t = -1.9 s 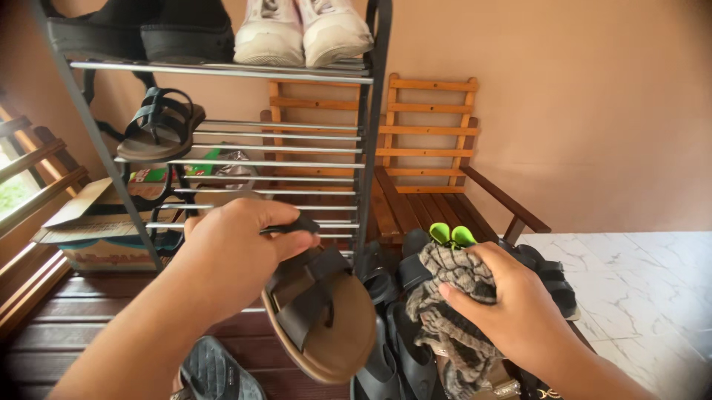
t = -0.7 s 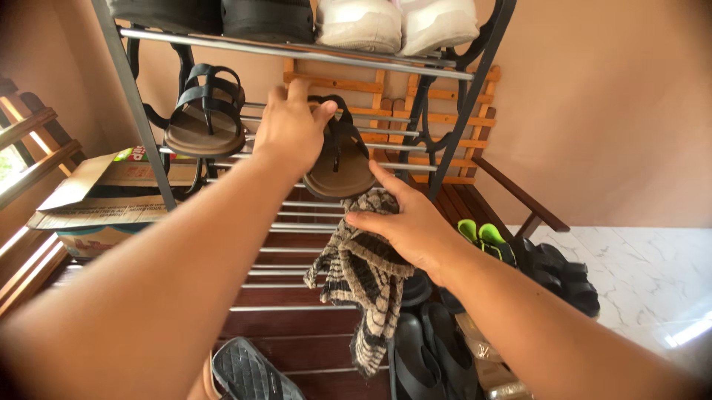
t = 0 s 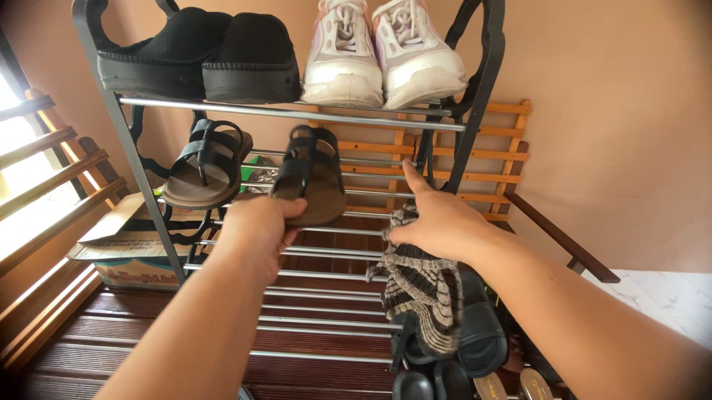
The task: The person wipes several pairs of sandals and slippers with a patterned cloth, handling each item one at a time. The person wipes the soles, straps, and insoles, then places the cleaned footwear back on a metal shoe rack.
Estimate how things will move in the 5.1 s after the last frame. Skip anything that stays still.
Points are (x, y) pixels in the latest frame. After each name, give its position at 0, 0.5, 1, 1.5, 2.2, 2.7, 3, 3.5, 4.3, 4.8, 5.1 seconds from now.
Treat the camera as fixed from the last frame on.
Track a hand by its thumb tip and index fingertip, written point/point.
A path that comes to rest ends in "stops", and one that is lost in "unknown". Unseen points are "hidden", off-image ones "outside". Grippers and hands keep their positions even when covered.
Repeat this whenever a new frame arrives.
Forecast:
black strappy sandal with brown insole: (308, 178) (277, 157) (276, 166) (269, 156) (256, 160) stops
black strappy sandal with brown insole: (207, 167) (207, 167) (214, 158) (192, 159) stops
beige and black patterned cloth: (423, 283) (415, 311) (347, 319) (334, 311) (310, 294) (412, 385) (496, 359) (527, 346) (513, 358) (538, 291) (522, 239)
black rubber flip-flop: (413, 387) (413, 387) (413, 387) (413, 387) (413, 387) (413, 387) (413, 387) (413, 387) outside (424, 370) (410, 340)
left hand: (302, 200)/(296, 203) (268, 176)/(268, 184) (195, 177)/(209, 192) (275, 175)/(278, 199) (273, 210)/(288, 222) (369, 251)/(368, 242) (417, 332)/(412, 313) outside (385, 378)/(382, 372) (423, 313)/(405, 307) (415, 282)/(397, 289)
right hand: (397, 241)/(415, 162) (401, 267)/(407, 187) (320, 271)/(330, 185) (304, 265)/(330, 181) (314, 243)/(325, 238) (415, 307)/(400, 311) (518, 302)/(504, 310) (537, 305)/(526, 311) (528, 314)/(516, 319) (577, 238)/(553, 238) (627, 176)/(587, 183)

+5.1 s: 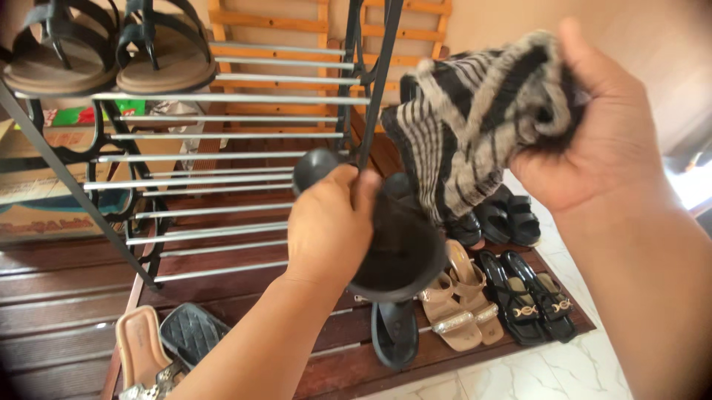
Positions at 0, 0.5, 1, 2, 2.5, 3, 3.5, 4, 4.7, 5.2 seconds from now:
beige and black patterned cloth: (478, 120) (436, 187) (485, 211) (542, 146) (557, 182) (549, 194) (515, 248) (460, 249) (423, 338) (369, 328)
black rubber flip-flop: (376, 231) (347, 145) (412, 145) (533, 178) (521, 151) (511, 135) (464, 241) (402, 259) (259, 276) (303, 220)
left hand: (377, 181)/(359, 194) (388, 176)/(387, 138) (424, 193)/(433, 150) (534, 135)/(528, 126) (530, 125)/(529, 115) (546, 112)/(534, 115) (478, 192)/(468, 191) (399, 192)/(379, 188) (267, 218)/(268, 238) (267, 187)/(295, 174)
right hand: (573, 38)/(538, 52) (419, 179)/(427, 155) (467, 191)/(467, 180) (527, 108)/(521, 110) (545, 138)/(536, 139) (548, 163)/(544, 155) (502, 214)/(484, 223) (445, 224)/(433, 222) (405, 270)/(402, 258) (366, 282)/(380, 255)

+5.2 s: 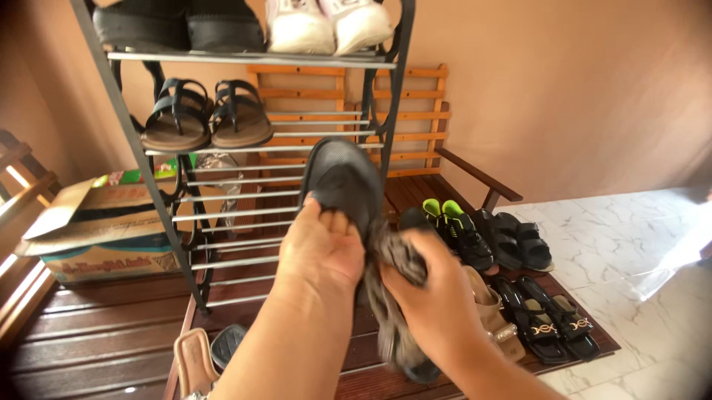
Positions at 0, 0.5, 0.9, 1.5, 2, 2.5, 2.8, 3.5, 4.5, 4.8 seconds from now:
beige and black patterned cloth: (395, 289) (427, 266) (418, 248) (472, 181) (446, 215) (431, 243) (464, 156) (443, 229) (463, 224) (474, 235)
black rubber flip-flop: (339, 217) (357, 208) (367, 219) (366, 232) (358, 210) (353, 165) (387, 194) (369, 205) (325, 137) (345, 144)
left hand: (308, 199)/(326, 189) (342, 184)/(358, 166) (358, 190)/(378, 177) (419, 194)/(415, 194) (365, 188)/(357, 186) (332, 157)/(347, 139) (366, 183)/(382, 169) (349, 169)/(362, 157) (403, 144)/(386, 161) (425, 149)/(407, 159)
right hand: (389, 254)/(397, 237) (417, 226)/(421, 207) (418, 213)/(419, 195) (466, 161)/(469, 136) (437, 203)/(444, 181) (422, 235)/(424, 212) (455, 159)/(459, 150) (439, 217)/(442, 201) (465, 198)/(439, 166) (458, 202)/(441, 172)

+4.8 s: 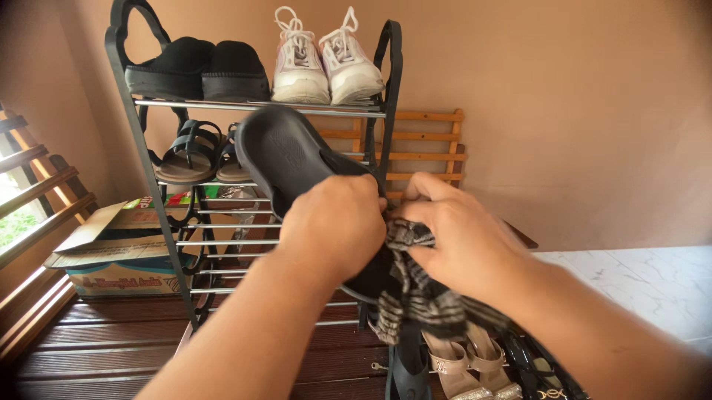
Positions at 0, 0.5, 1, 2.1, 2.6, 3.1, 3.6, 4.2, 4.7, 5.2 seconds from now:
beige and black patterned cloth: (421, 283) (435, 291) (415, 348) (441, 314) (436, 298) (466, 285) (460, 290) (453, 278) (417, 291) (392, 289)
black rubber flip-flop: (311, 194) (314, 231) (373, 233) (326, 254) (325, 249) (336, 254) (335, 232) (395, 242) (369, 199) (354, 212)
left hand: (381, 202)/(368, 210) (350, 208)/(341, 224) (369, 205)/(383, 230) (361, 210)/(367, 242) (359, 205)/(367, 236) (402, 239)/(397, 246) (393, 240)/(381, 255) (373, 241)/(372, 240) (380, 245)/(405, 204) (335, 220)/(328, 193)
right hand: (408, 251)/(394, 224) (426, 259)/(428, 237) (412, 315)/(403, 278) (435, 278)/(406, 216) (437, 283)/(407, 223) (430, 239)/(420, 225) (444, 262)/(424, 243) (444, 267)/(418, 222) (405, 265)/(409, 231) (394, 286)/(398, 245)

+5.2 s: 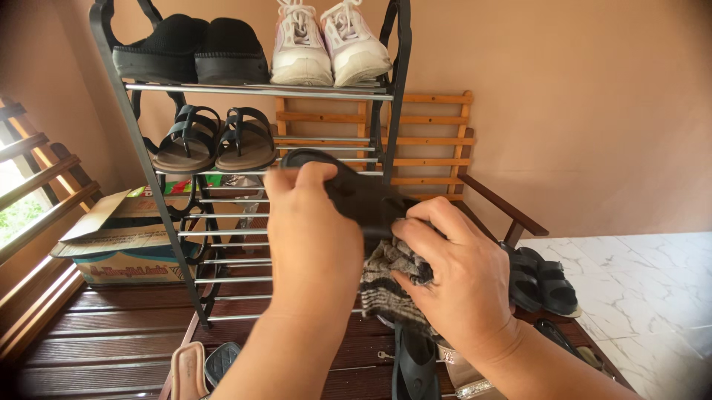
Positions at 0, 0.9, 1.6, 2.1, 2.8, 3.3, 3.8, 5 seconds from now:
beige and black patterned cloth: (395, 283) (412, 245) (414, 327) (397, 280) (407, 286) (427, 300) (434, 326) (444, 297)
black rubber flip-flop: (354, 200) (350, 245) (382, 254) (345, 243) (367, 256) (372, 261) (355, 251) (354, 215)
left hand: (333, 208)/(326, 178) (338, 186)/(324, 209) (373, 182)/(353, 197) (308, 156)/(299, 167) (343, 179)/(335, 193) (339, 176)/(327, 194) (319, 169)/(305, 185) (316, 133)/(306, 158)
right hand: (397, 279)/(401, 236) (414, 227)/(421, 202) (415, 276)/(382, 242) (419, 296)/(387, 252) (417, 288)/(391, 252) (422, 294)/(409, 270) (437, 322)/(412, 292) (463, 291)/(412, 254)

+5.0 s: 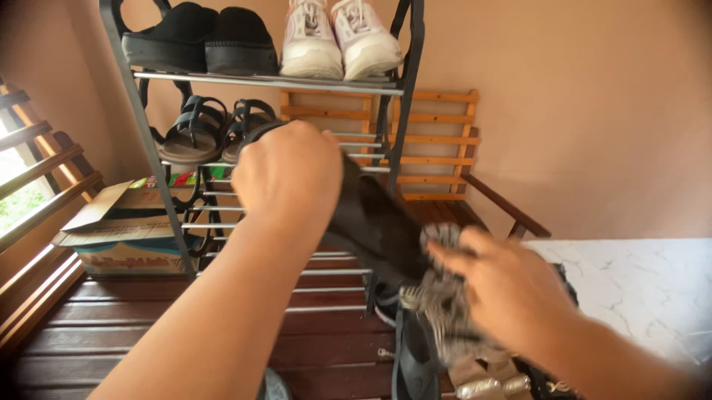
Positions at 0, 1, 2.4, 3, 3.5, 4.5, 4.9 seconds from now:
beige and black patterned cloth: (445, 294) (397, 324) (358, 314) (369, 312) (381, 290) (374, 294) (375, 310)
black rubber flip-flop: (356, 213) (368, 215) (230, 262) (305, 131) (308, 145) (309, 148) (301, 141)
left hand: (318, 131)/(308, 157) (339, 156)/(339, 186) (217, 278)/(224, 280) (309, 114)/(304, 130) (316, 150)/(302, 143) (343, 173)/(329, 130) (345, 168)/(329, 145)
right hand: (464, 289)/(413, 252) (399, 280)/(394, 256) (369, 301)/(342, 263) (380, 292)/(363, 256) (399, 266)/(386, 230) (387, 270)/(376, 235) (393, 291)/(379, 256)

